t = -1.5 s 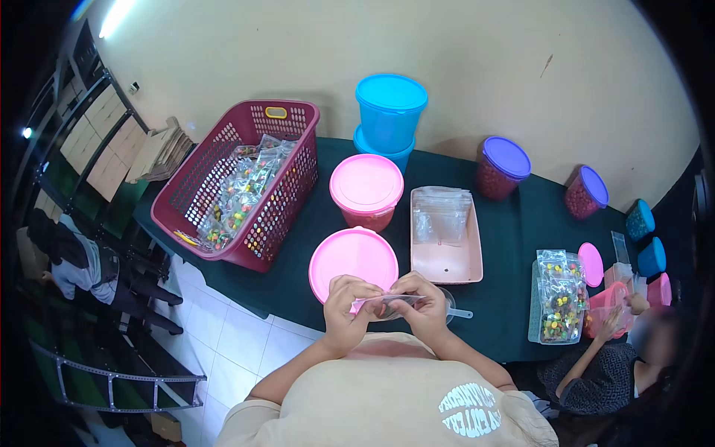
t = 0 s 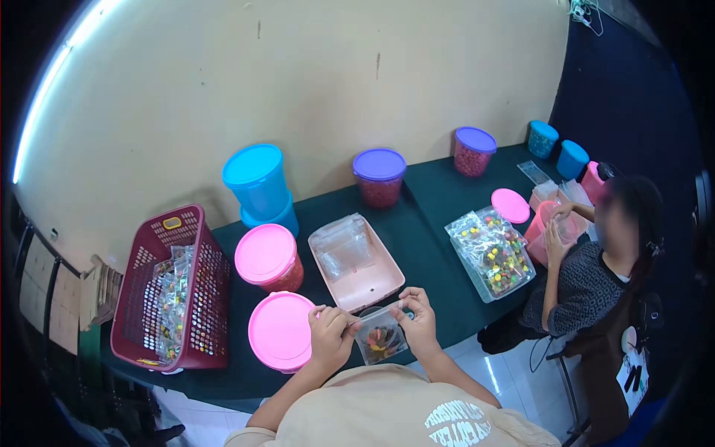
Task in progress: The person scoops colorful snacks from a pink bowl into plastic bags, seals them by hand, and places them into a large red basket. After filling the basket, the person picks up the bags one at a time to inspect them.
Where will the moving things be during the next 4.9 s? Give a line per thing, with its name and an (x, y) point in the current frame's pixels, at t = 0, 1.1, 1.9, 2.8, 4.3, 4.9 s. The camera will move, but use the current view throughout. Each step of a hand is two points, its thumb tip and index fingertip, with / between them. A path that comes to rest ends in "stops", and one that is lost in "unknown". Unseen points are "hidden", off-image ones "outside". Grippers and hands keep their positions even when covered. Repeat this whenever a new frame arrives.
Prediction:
clear zip bag of colorful snacks: (381, 335) (295, 353) (295, 361) (132, 290) (140, 285) (139, 268)
left hand: (360, 324)/(355, 326) (283, 358)/(282, 357) (254, 330)/(265, 321) (133, 304)/(136, 300) (145, 304)/(137, 284) (145, 300)/(136, 280)
right hand: (389, 311)/(392, 311) (307, 346)/(301, 339) (305, 366)/(291, 351) (133, 306)/(135, 292) (156, 296)/(158, 292) (155, 293)/(158, 294)

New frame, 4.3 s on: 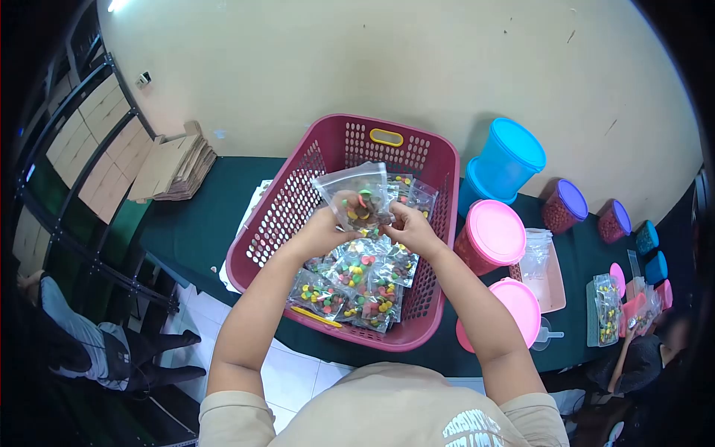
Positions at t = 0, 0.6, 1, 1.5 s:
clear zip bag of colorful snacks: (357, 201) (370, 177) (362, 205) hidden
left hand: (361, 234)/(360, 199) (360, 228)/(353, 192) (353, 219)/(325, 197) (324, 189)/(317, 173)
right hand: (380, 227)/(380, 223) (382, 224)/(378, 224) (385, 219)/(395, 236) (440, 235)/(438, 245)

